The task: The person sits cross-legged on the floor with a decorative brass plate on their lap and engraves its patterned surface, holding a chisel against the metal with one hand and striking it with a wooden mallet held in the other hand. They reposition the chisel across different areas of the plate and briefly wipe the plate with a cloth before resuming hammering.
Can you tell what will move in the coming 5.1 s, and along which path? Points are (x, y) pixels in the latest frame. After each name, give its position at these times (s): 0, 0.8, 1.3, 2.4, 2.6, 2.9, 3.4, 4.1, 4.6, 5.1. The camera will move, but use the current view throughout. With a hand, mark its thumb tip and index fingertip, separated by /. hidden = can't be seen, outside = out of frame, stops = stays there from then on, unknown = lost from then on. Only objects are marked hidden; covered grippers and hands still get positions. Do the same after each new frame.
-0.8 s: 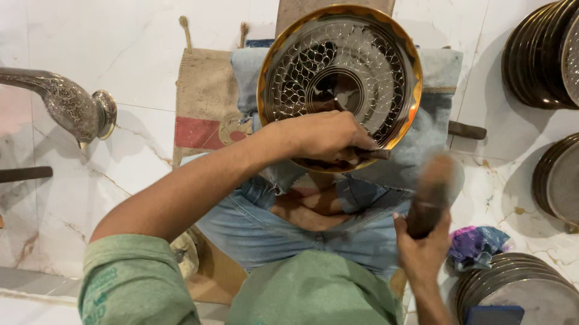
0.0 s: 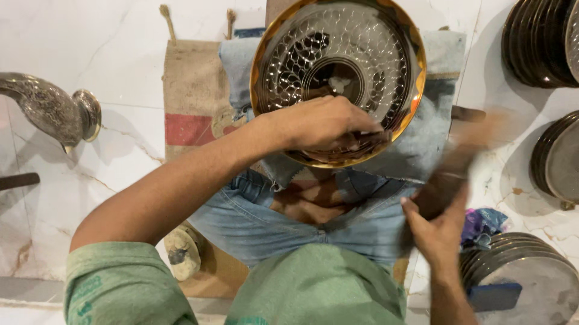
small metal chisel: (373, 138) (307, 119) (306, 116) (381, 134) (381, 117) (384, 128) (355, 106) (305, 109) (358, 99) (380, 105)
flat wooden mallet: (452, 176) (432, 83) (497, 71) (473, 174) (462, 176) (478, 198) (433, 112) (342, 77) (431, 101) (472, 158)
left hand: (353, 148)/(380, 133) (330, 121)/(315, 103) (327, 116)/(310, 108) (363, 147)/(388, 126) (366, 135)/(392, 107) (364, 140)/(392, 120) (353, 118)/(368, 94) (326, 109)/(309, 104) (354, 116)/(366, 92) (365, 120)/(392, 88)
right hand: (405, 199)/(460, 166) (404, 131)/(469, 79) (410, 94)/(436, 54) (417, 190)/(471, 171) (413, 195)/(464, 180) (432, 188)/(512, 185) (458, 158)/(461, 101) (439, 106)/(413, 63) (471, 137)/(484, 87) (423, 188)/(477, 165)

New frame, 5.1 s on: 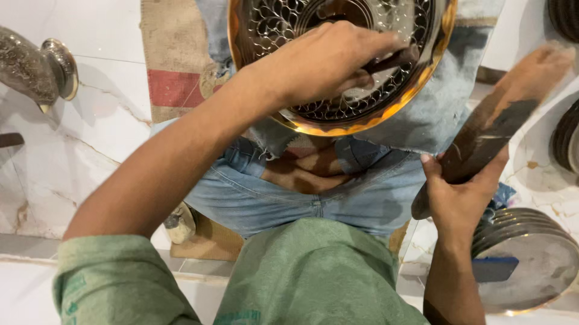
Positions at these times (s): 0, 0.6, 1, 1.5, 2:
small metal chisel: (391, 61) (369, 53) (306, 51) (314, 50) (368, 45)
flat wooden mallet: (490, 128) (519, 68) (434, 22) (431, 9) (552, 83)
left hand: (372, 80)/(407, 40) (361, 73)/(387, 37) (329, 54)/(311, 37) (335, 56)/(318, 33) (363, 71)/(379, 33)
right hand: (430, 160)/(495, 136) (476, 116)/(531, 52) (494, 92)/(484, 7) (476, 68)/outside (478, 119)/(537, 88)

